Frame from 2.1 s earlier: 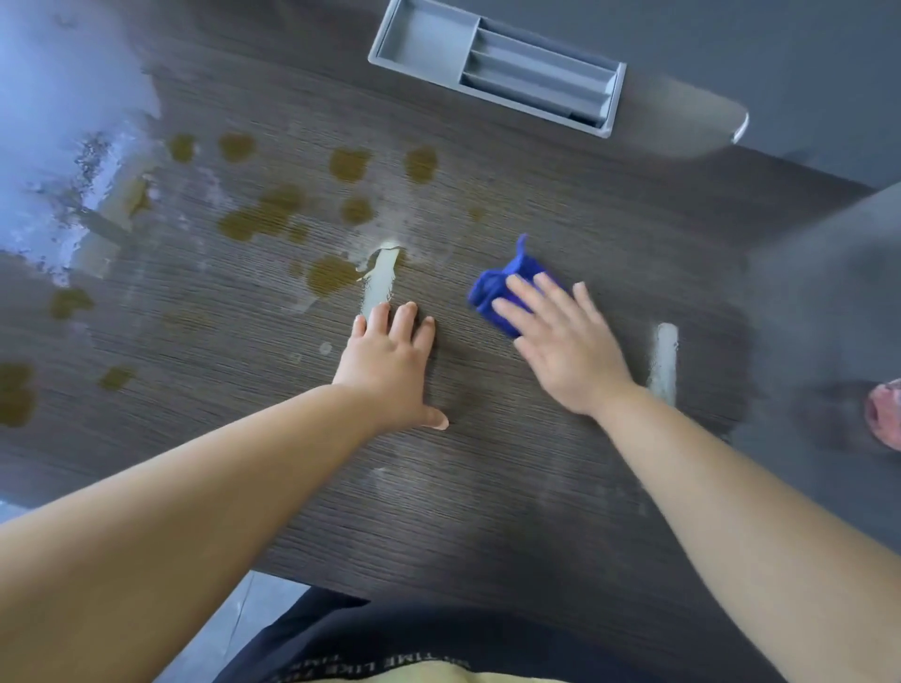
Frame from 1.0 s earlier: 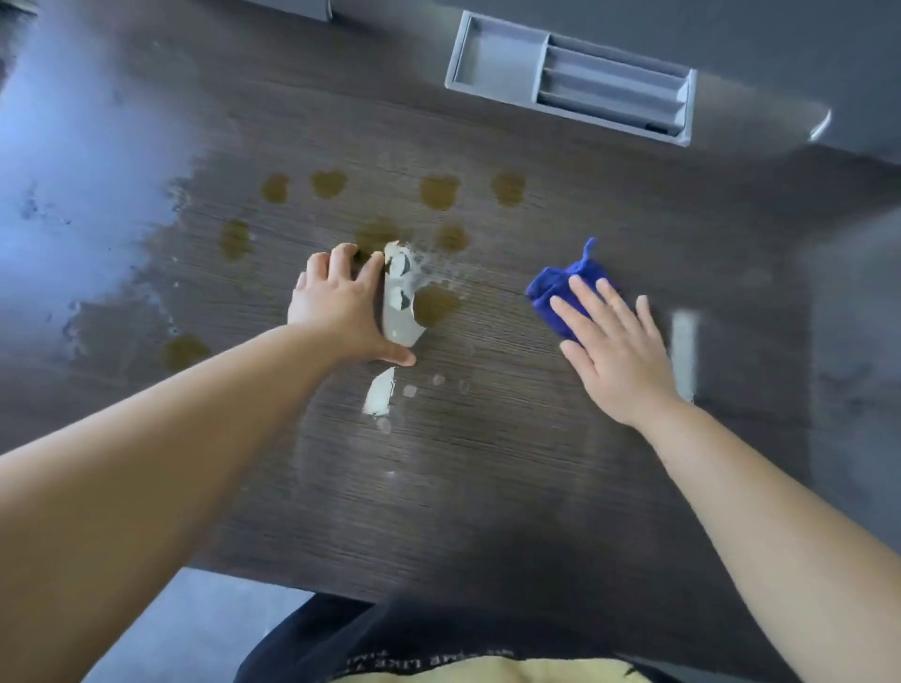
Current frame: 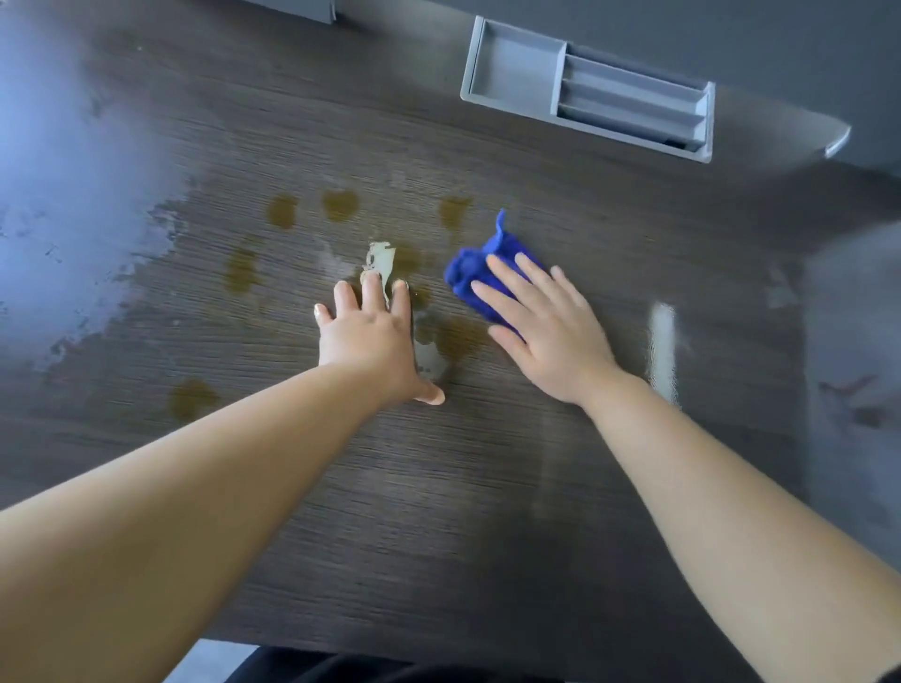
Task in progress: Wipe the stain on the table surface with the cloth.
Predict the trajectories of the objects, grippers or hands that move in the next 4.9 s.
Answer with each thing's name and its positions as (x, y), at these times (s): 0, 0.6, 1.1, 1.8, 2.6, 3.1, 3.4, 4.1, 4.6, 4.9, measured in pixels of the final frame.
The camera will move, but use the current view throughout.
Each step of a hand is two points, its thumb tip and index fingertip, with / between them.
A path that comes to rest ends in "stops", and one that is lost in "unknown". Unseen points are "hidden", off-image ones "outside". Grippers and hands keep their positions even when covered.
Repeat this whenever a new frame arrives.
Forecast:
blue cloth: (503, 284) (492, 245) (477, 253) (560, 291) (454, 341) (424, 344) (433, 269) (387, 327) (320, 276) (367, 173)
left hand: (446, 393)/(398, 273) (446, 389)/(398, 269) (446, 387)/(398, 269) (436, 369)/(395, 278) (352, 437)/(300, 318) (352, 437)/(301, 325) (354, 435)/(299, 324) (312, 409)/(241, 287) (271, 403)/(185, 286) (271, 402)/(186, 286)
right hand: (491, 327)/(478, 286) (483, 278)/(468, 243) (474, 286)/(453, 252) (519, 304)/(531, 264) (454, 385)/(432, 344) (422, 390)/(400, 351) (386, 291)/(403, 244) (389, 373)/(368, 335) (311, 316)/(298, 277) (321, 192)/(333, 146)

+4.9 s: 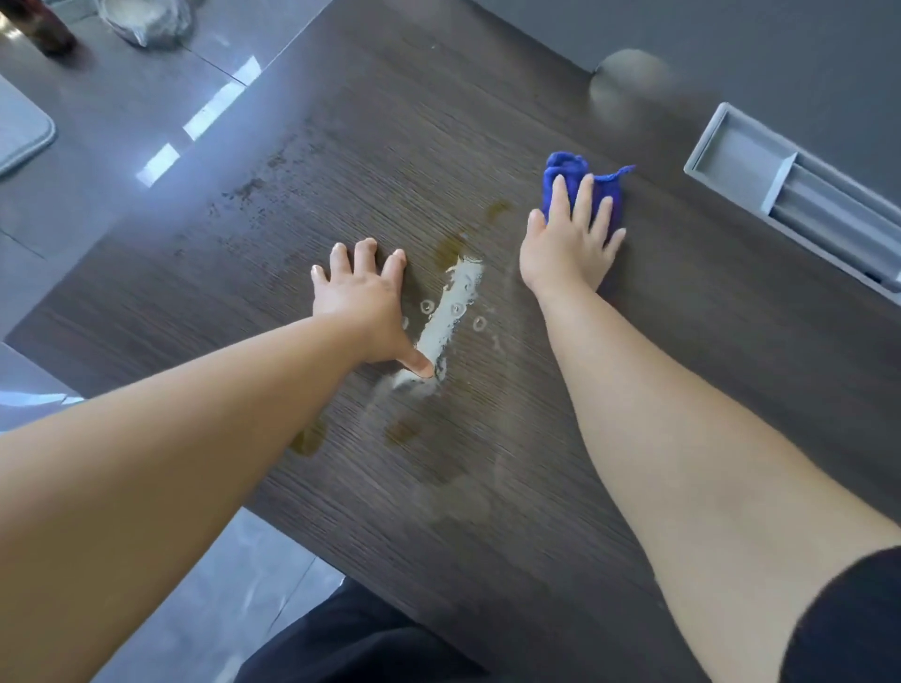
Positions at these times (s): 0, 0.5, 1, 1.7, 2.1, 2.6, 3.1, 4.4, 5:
blue cloth: (583, 208) (588, 185) (564, 235) (566, 288) (597, 334) (526, 316) (480, 322) (329, 365) (379, 462)
left hand: (435, 374)/(399, 248) (435, 374)/(401, 247) (435, 374)/(401, 248) (434, 378)/(398, 255) (431, 367)/(402, 250) (287, 391)/(281, 306) (267, 433)/(268, 322) stops
right hand: (537, 210)/(561, 175) (552, 191)/(571, 155) (538, 252)/(541, 218) (520, 304)/(542, 260) (560, 341)/(585, 303) (490, 322)/(514, 281) (452, 337)/(466, 294) (307, 408)/(309, 365) (366, 507)/(353, 460)

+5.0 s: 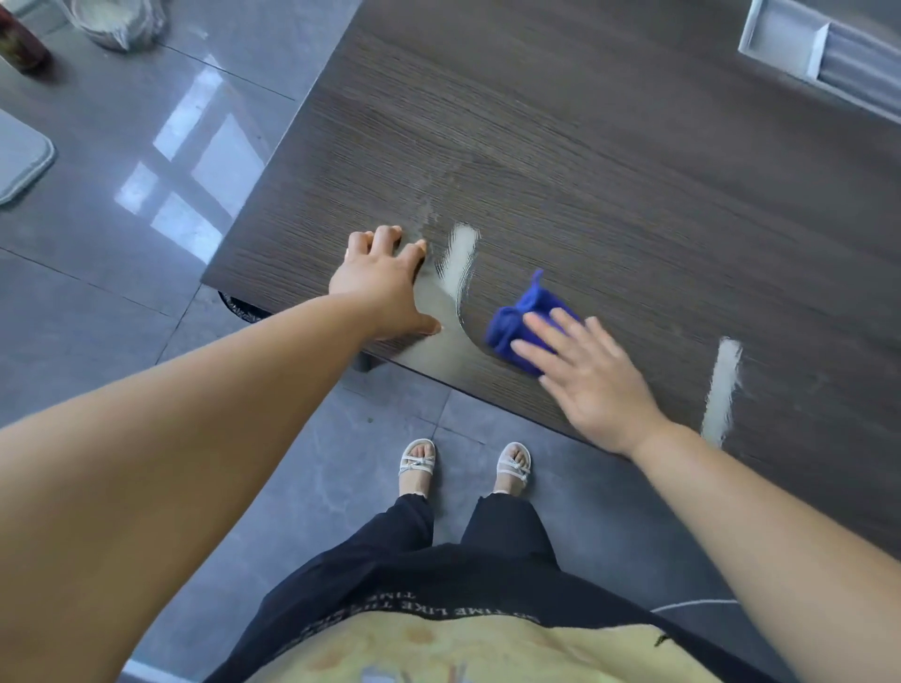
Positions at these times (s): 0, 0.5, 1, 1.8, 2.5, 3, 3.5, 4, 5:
blue cloth: (542, 334) (486, 349) (474, 342) (712, 377) (672, 393) (649, 365) (555, 336) (527, 281) (656, 156)
left hand: (441, 322)/(421, 233) (396, 286)/(418, 229) (399, 287)/(419, 230) (502, 351)/(524, 301) (595, 378)/(600, 327) (560, 360)/(567, 318) (446, 325)/(440, 281) (430, 315)/(429, 283) (587, 259)/(569, 222)
right hand: (540, 373)/(516, 339) (490, 390)/(461, 362) (466, 381)/(441, 350) (672, 373)/(698, 341) (638, 406)/(640, 367) (618, 381)/(619, 343) (534, 363)/(526, 323) (500, 307)/(492, 271) (626, 176)/(625, 145)

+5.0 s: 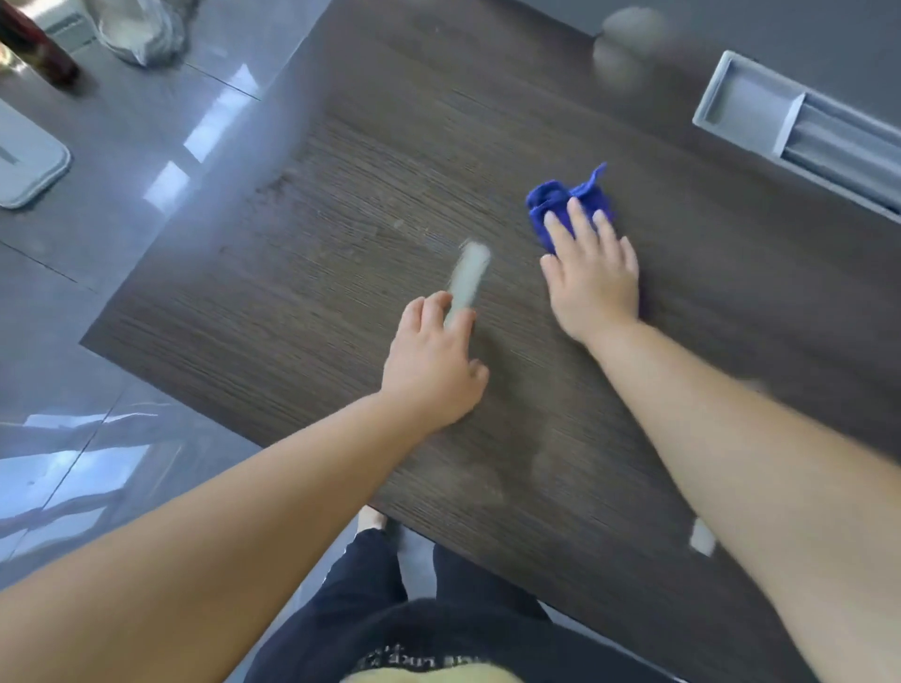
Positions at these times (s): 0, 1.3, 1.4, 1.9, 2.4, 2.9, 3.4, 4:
blue cloth: (580, 237) (531, 190) (530, 175) (670, 171) (759, 236) (810, 297) (796, 368) (749, 408)
left hand: (476, 352)/(469, 307) (563, 334)/(523, 253) (563, 331)/(522, 252) (559, 340)/(516, 266) (648, 384)/(617, 289) (643, 402)/(610, 308) (633, 369)/(615, 297) (537, 459)/(541, 401)
right hand: (546, 256)/(552, 220) (503, 222)/(489, 193) (511, 202)/(493, 175) (648, 193)/(649, 159) (733, 257)/(738, 219) (772, 317)/(776, 283) (756, 393)/(762, 353) (705, 404)/(731, 370)

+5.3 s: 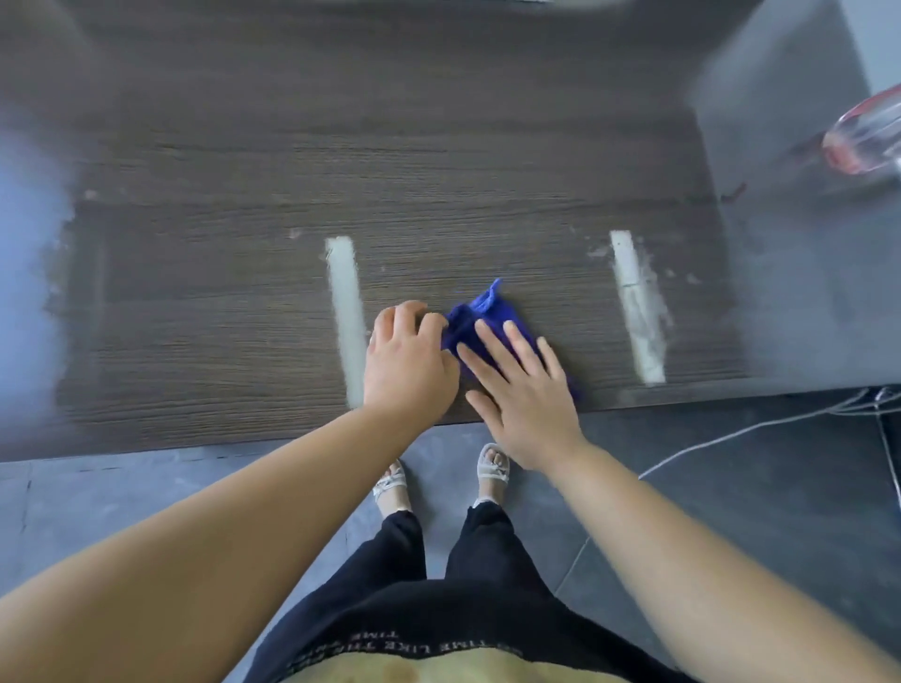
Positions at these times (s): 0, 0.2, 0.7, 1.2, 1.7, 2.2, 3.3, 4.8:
blue cloth: (504, 342) (645, 309) (725, 294) (740, 268) (711, 228) (706, 205) (709, 117) (623, 78)
left hand: (441, 345)/(441, 312) (494, 335)/(490, 299) (581, 330)/(560, 284) (589, 322)/(561, 276) (558, 262)/(539, 226) (562, 223)/(549, 179) (598, 212)/(555, 159) (542, 147)/(502, 112)
right hand: (470, 389)/(463, 349) (621, 342)/(622, 306) (700, 322)/(699, 289) (710, 293)/(707, 262) (681, 254)/(678, 224) (677, 228)/(676, 201) (676, 126)/(676, 98) (601, 114)/(584, 94)

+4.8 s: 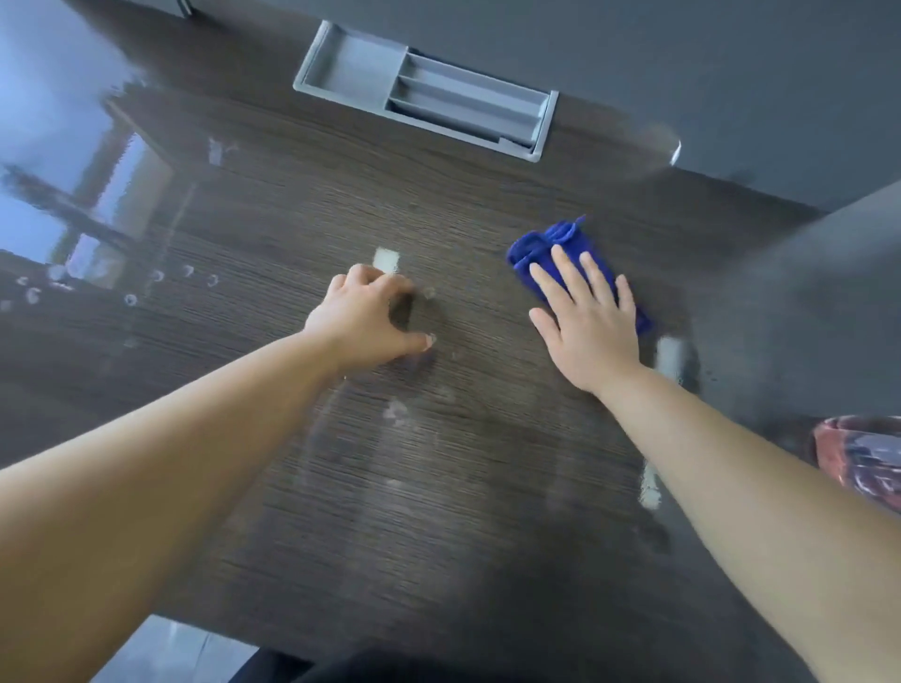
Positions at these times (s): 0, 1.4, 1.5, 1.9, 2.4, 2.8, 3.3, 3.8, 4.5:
blue cloth: (574, 277) (162, 245) (193, 209) (72, 193) (8, 430) (54, 335) outside (132, 528) (452, 605)
left hand: (429, 337)/(412, 277) (59, 337)/(49, 286) (30, 340)/(23, 296) outside outside outside outside outside/(16, 501) (313, 624)/(338, 574)
right hand: (533, 310)/(534, 274) (133, 302)/(129, 263) (174, 248)/(164, 216) (12, 223)/(22, 175) (5, 494)/outside outside/(17, 324) outside (122, 597)/(103, 555) (416, 652)/(412, 590)

